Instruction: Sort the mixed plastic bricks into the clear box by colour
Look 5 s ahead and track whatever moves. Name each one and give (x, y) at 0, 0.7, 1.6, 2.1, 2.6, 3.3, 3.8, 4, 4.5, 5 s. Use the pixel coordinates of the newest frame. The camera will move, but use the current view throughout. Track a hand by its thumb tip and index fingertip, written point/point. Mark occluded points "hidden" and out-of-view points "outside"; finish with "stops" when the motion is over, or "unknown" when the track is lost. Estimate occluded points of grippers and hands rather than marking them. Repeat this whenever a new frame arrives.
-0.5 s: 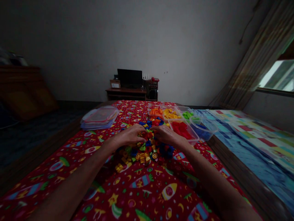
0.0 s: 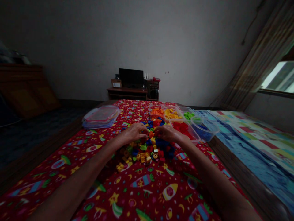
small yellow brick: hidden (154, 128) (172, 113) hidden hidden hidden hidden hidden hidden hidden
yellow brick: hidden hidden hidden hidden hidden hidden hidden hidden (141, 129) (155, 120)
left hand: (147, 136)/(148, 134) (150, 131)/(150, 120) (137, 125)/(138, 126) (137, 127)/(139, 126) (143, 130)/(145, 130) (141, 134)/(144, 130) (132, 136)/(137, 130) (131, 135)/(137, 130) (139, 134)/(141, 131) (139, 128)/(141, 127)
right hand: (159, 137)/(154, 134) (155, 130)/(149, 127) (175, 117)/(173, 120) (157, 126)/(153, 123) (155, 126)/(151, 123) (158, 128)/(154, 122) (155, 126)/(153, 121) (154, 129)/(153, 126) (142, 139)/(139, 137) (158, 120)/(160, 125)

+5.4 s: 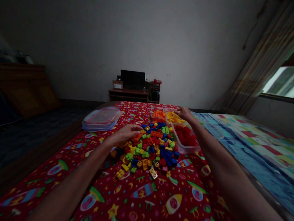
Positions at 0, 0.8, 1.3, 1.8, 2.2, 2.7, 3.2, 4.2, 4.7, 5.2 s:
bunch of orange bricks: (157, 134) (157, 134) (154, 134) (154, 134) (153, 133) (152, 131) (152, 132) (154, 131) (160, 116) hidden
left hand: (142, 133)/(143, 131) (149, 140)/(152, 139) (148, 142)/(150, 138) (151, 139)/(152, 132) (150, 135)/(149, 129) (150, 133)/(150, 125) (153, 134)/(154, 125) (146, 129)/(149, 129) (136, 123)/(139, 124) (131, 132)/(133, 132)
right hand: (175, 111)/(175, 113) (162, 142)/(162, 141) (163, 140)/(158, 139) (163, 138)/(159, 137) (165, 136)/(160, 135) (160, 132)/(158, 129) (153, 133)/(153, 134) (160, 131)/(154, 127) (163, 117)/(160, 115) (162, 128)/(159, 130)

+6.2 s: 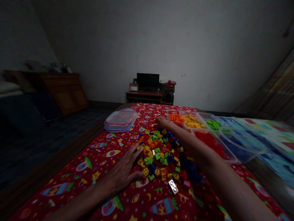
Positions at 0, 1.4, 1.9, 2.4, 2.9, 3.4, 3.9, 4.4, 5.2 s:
pile of mixed plastic bricks: (164, 156) (171, 164) stops
left hand: (141, 173)/(142, 149) (161, 141)/(160, 140) (168, 138)/(162, 131) (148, 129)/(149, 128) (148, 136)/(149, 136) (147, 143)/(151, 141) (148, 139)/(149, 137) (164, 142)/(163, 135) (155, 127)/(155, 123)
right hand: (159, 122)/(155, 118) (171, 146)/(167, 141) (167, 145)/(162, 136) (200, 129)/(196, 123) (201, 126)/(196, 125) (159, 162)/(160, 164) (161, 156)/(163, 160) (164, 147)/(164, 145) (200, 128)/(201, 129)

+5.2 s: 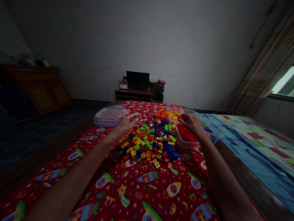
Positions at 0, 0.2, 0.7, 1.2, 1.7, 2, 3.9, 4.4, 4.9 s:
orange brick: (143, 134) (143, 134) (139, 130) (135, 125) (139, 133) (140, 126) hidden hidden hidden
left hand: (141, 119)/(142, 116) (141, 124)/(142, 123) (144, 134)/(148, 130) (136, 129)/(141, 121) (140, 137)/(142, 135) (146, 132)/(146, 125) (139, 130)/(138, 126) (141, 130)/(142, 128) (147, 130)/(149, 129)
right hand: (179, 119)/(180, 121) (183, 119)/(184, 118) (163, 132)/(162, 135) (171, 126)/(169, 130) (177, 124)/(173, 124) (170, 126)/(167, 128) (166, 127)/(164, 130) (160, 136)/(159, 136) unknown

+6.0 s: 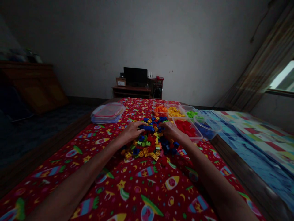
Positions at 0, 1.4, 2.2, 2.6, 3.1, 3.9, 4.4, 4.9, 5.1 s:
bunch of blue bricks: (148, 128) (172, 113) hidden hidden hidden hidden hidden hidden hidden
left hand: (144, 130)/(148, 125) (150, 126)/(151, 123) (143, 135)/(147, 133) (147, 139)/(149, 134) (144, 134)/(148, 132) (143, 128)/(148, 124) (149, 135)/(151, 123) (149, 130)/(150, 122) (146, 129)/(148, 117)
right hand: (164, 131)/(158, 128) (174, 116)/(172, 113) (166, 126)/(162, 126) (159, 131)/(156, 126) (158, 130)/(155, 129) (154, 129)/(152, 131) (152, 131)/(146, 126) (152, 130)/(147, 123) (154, 126)/(151, 119)

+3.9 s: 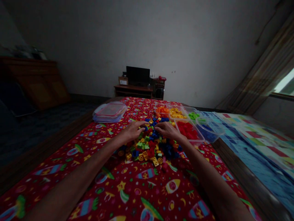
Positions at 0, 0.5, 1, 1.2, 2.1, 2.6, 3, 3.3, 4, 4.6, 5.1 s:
pile of mixed plastic bricks: (150, 144) (150, 144) (150, 144) (150, 144) (150, 144) (150, 144) (150, 144) (150, 144) (150, 144) (152, 140) (154, 136)
bunch of blue bricks: (152, 126) (150, 129) (151, 126) (155, 122) (153, 126) (152, 128) (150, 129) (150, 126) (168, 115) hidden hidden
left hand: (145, 129)/(149, 124) (151, 136)/(153, 124) (151, 131)/(152, 123) (148, 130)/(150, 118) (151, 132)/(152, 128) (144, 130)/(146, 127) (145, 132)/(148, 130) (147, 127)/(147, 130) (150, 123)/(153, 121) (177, 179)/(183, 171) (157, 142)/(158, 138)
right hand: (155, 130)/(154, 131) (153, 132)/(148, 127) (153, 131)/(149, 124) (156, 127)/(154, 120) (155, 129)/(152, 124) (150, 137)/(148, 132) (149, 137)/(148, 133) (152, 128)/(151, 129) (168, 119)/(165, 117) (198, 112)/(197, 109) (172, 124)/(170, 127)

